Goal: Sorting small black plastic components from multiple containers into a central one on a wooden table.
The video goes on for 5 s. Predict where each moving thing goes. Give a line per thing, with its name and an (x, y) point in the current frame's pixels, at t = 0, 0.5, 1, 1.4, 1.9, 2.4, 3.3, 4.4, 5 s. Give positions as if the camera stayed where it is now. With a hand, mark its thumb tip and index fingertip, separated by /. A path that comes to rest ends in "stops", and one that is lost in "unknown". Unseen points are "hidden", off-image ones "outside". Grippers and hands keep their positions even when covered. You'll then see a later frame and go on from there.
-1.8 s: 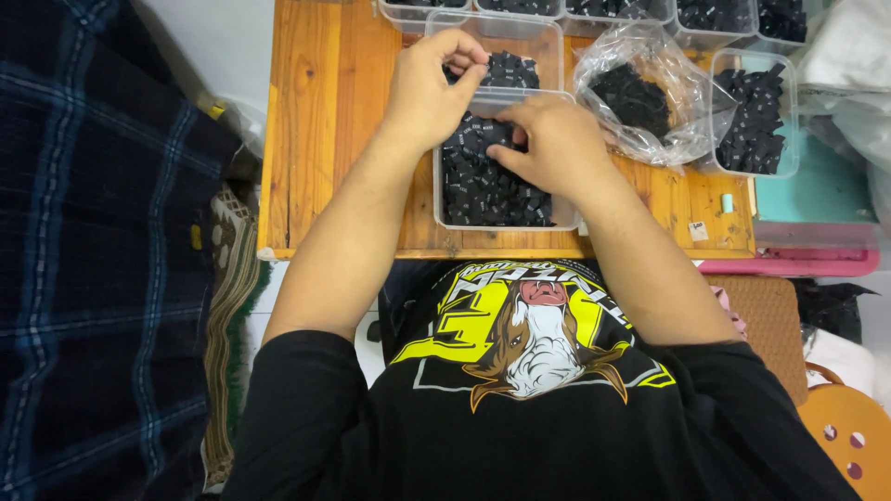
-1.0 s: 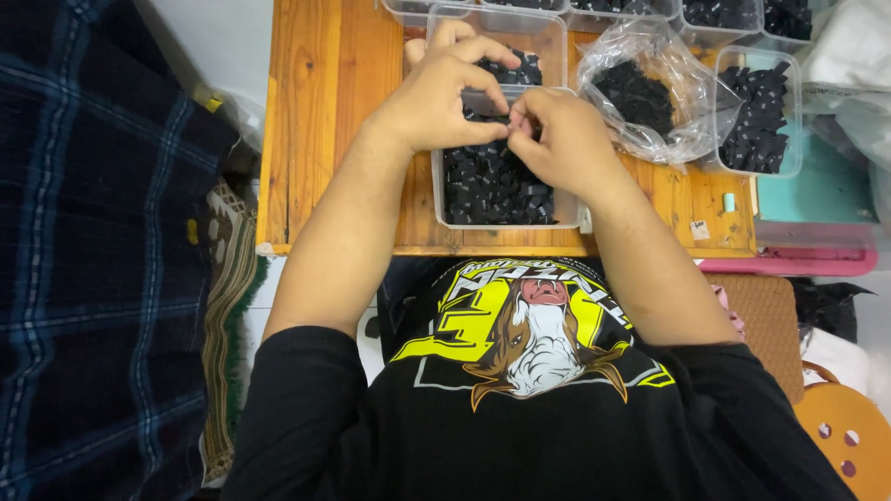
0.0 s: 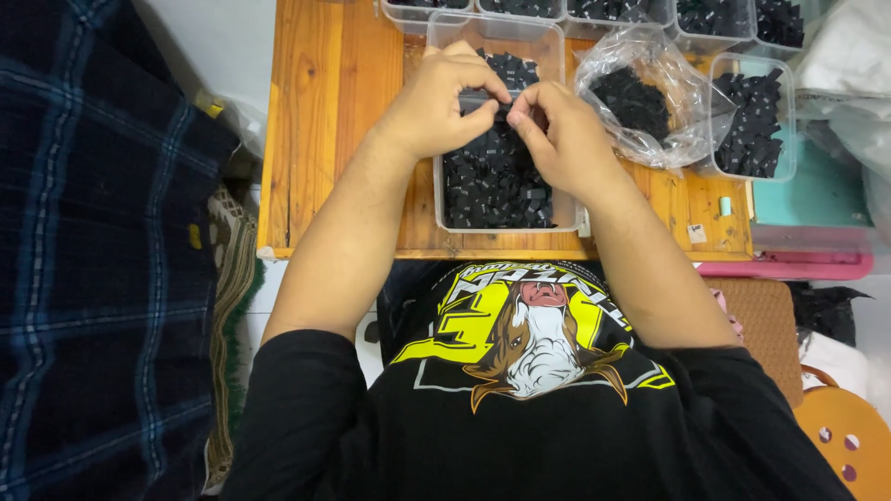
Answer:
small black label piece: (505, 109) (515, 95) (510, 88) (503, 76) (494, 62) hidden hidden hidden hidden
left hand: (495, 106)/(505, 106) (503, 100)/(507, 100) (502, 90)/(502, 90) (497, 79)/(501, 77) (488, 76)/(496, 47) (491, 80)/(501, 62) (502, 109)/(498, 114) (491, 72)/(499, 57) (505, 123)/(495, 126)
right hand: (514, 116)/(519, 119) (525, 110)/(525, 91) (519, 130)/(521, 85) (507, 131)/(522, 122) (504, 138)/(515, 129) (500, 146)/(497, 124) (498, 137)/(510, 119) (501, 154)/(505, 149) (512, 124)/(513, 121)

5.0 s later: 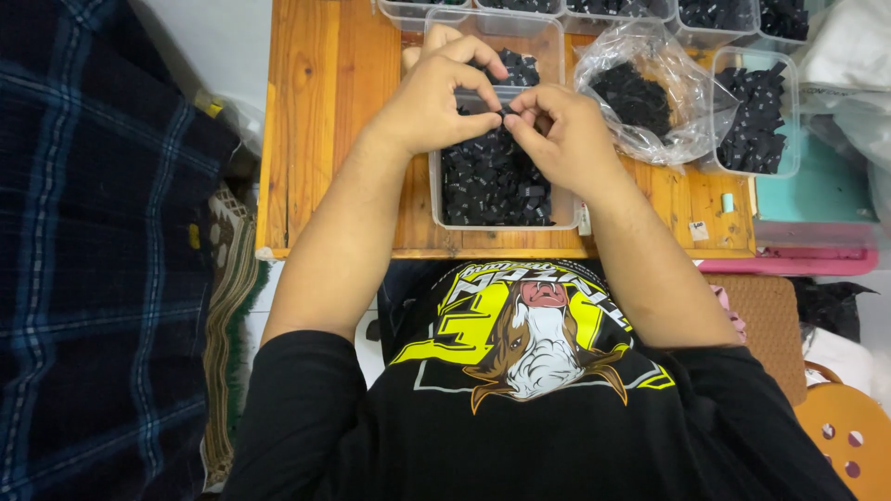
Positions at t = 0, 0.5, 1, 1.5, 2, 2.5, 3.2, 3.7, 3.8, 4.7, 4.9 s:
small black label piece: (504, 111) (507, 104) (482, 56) hidden hidden hidden hidden hidden hidden hidden hidden
small black label piece: hidden hidden hidden hidden (503, 117) (505, 103) (497, 87) hidden hidden hidden hidden
small black label piece: hidden hidden hidden hidden hidden hidden hidden hidden (499, 121) (507, 94) (497, 63)
left hand: (504, 120)/(493, 122) (505, 111)/(497, 113) (485, 66)/(480, 71) (495, 79)/(499, 49) (510, 127)/(498, 122) (501, 98)/(495, 107) (497, 80)/(488, 98) (485, 65)/(492, 46) (500, 79)/(496, 83) (505, 94)/(496, 94) (493, 66)/(491, 67)
right hand: (511, 120)/(512, 117) (504, 119)/(512, 112) (497, 137)/(503, 113) (497, 156)/(504, 143) (503, 126)/(509, 121) (500, 132)/(524, 141) (493, 143)/(507, 149) (495, 139)/(508, 145) (501, 127)/(507, 135) (508, 108)/(509, 114) (488, 146)/(499, 135)

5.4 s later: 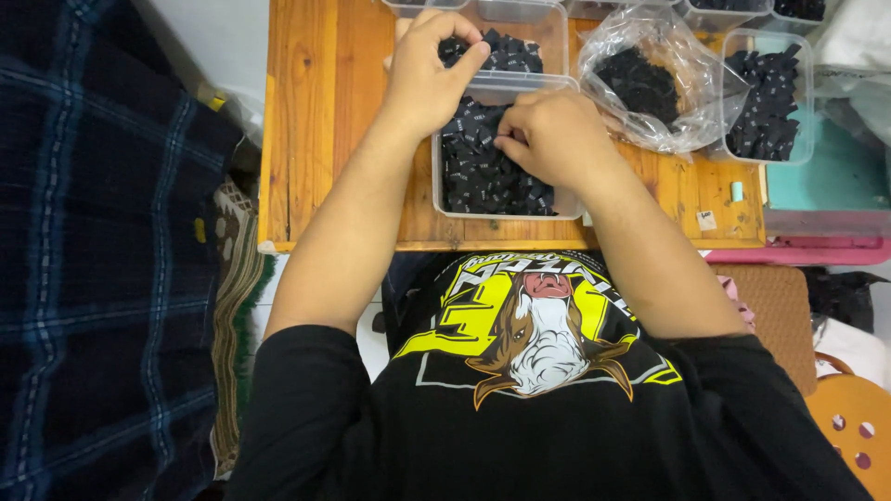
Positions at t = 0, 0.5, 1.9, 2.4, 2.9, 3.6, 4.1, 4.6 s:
small black label piece: hidden (509, 102) (496, 62) (482, 44) hidden hidden hidden hidden
left hand: (484, 46)/(481, 52) (506, 81)/(494, 88) (496, 65)/(487, 77) (485, 50)/(485, 49) (498, 64)/(499, 70) (506, 108)/(498, 109) (499, 99)/(495, 105) (505, 103)/(500, 107)
right hand: (500, 140)/(508, 138) (509, 109)/(516, 116) (495, 134)/(515, 136) (502, 140)/(511, 139) (507, 117)/(507, 119) (513, 99)/(516, 101) (512, 102)/(505, 89) (510, 105)/(509, 103)

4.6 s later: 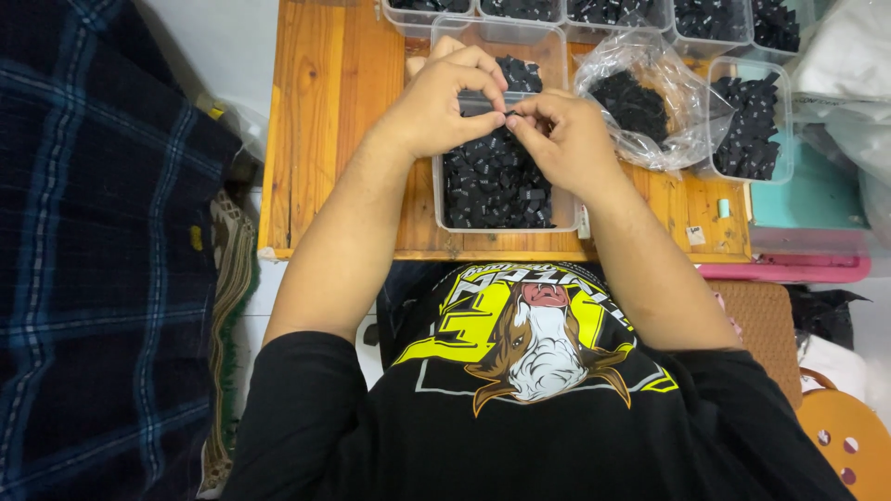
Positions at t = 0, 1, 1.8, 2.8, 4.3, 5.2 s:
small black label piece: (508, 114) (504, 104) (500, 98) (490, 60) hidden hidden
left hand: (506, 118)/(501, 122) (501, 102)/(501, 108) (498, 100)/(497, 104) (488, 66)/(492, 51) (487, 77)/(492, 67) (493, 78)/(496, 83)
right hand: (511, 121)/(509, 119) (505, 127)/(510, 132) (506, 130)/(519, 139) (499, 142)/(515, 146) (659, 93)/(666, 84) (523, 137)/(522, 131)

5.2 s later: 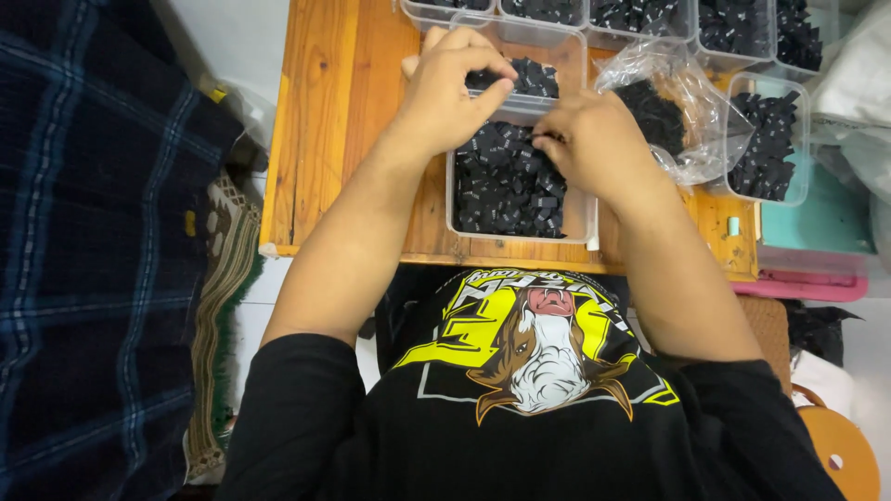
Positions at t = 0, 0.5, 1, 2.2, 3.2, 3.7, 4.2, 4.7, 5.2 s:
small black label piece: hidden (529, 116) (525, 100) (520, 94) (510, 79) stops
small black label piece: hidden hidden hidden hidden hidden hidden (509, 145) (518, 138) (586, 94)
left hand: (513, 81)/(516, 86) (537, 130)/(522, 123) (523, 98)/(519, 103) (518, 98)/(511, 106) (509, 83)/(503, 88) (508, 81)/(500, 89) (507, 76)/(497, 88) (510, 79)/(507, 83) (510, 81)/(506, 83)
right hand: (538, 143)/(537, 136) (533, 127)/(530, 125) (526, 128)/(532, 134) (519, 132)/(526, 131) (541, 125)/(536, 124) (508, 154)/(512, 151) (510, 151)/(514, 149) (518, 145)/(516, 140) (592, 93)/(587, 91)

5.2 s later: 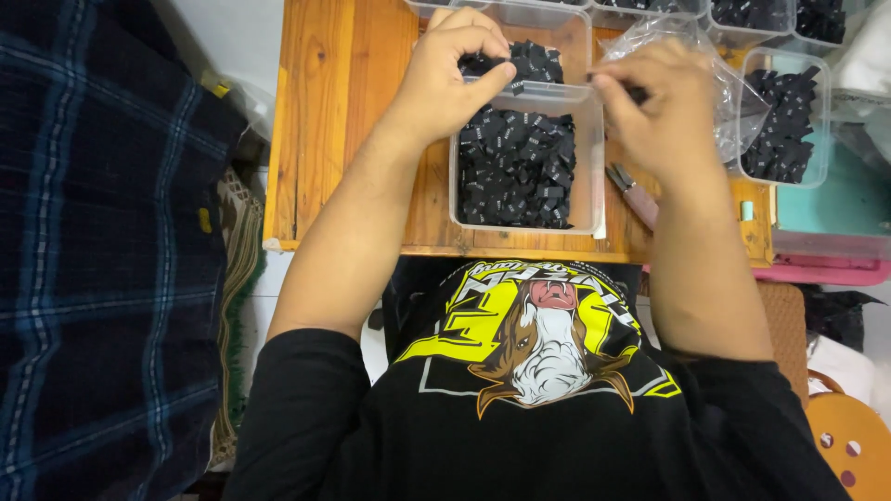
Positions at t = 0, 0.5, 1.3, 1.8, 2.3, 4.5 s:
small black label piece: (511, 61) (509, 64) (507, 26) (498, 23) hidden hidden
left hand: (509, 66)/(505, 67) (515, 69)/(502, 69) (500, 35)/(494, 29) (495, 25)/(503, 18) (494, 15)/(503, 19) (502, 57)/(511, 52)
right hand: (596, 75)/(591, 73) (689, 90)/(688, 58) (520, 170)/(518, 143) (517, 162)/(514, 139) (202, 374)/(143, 322) (814, 389)/(784, 382)

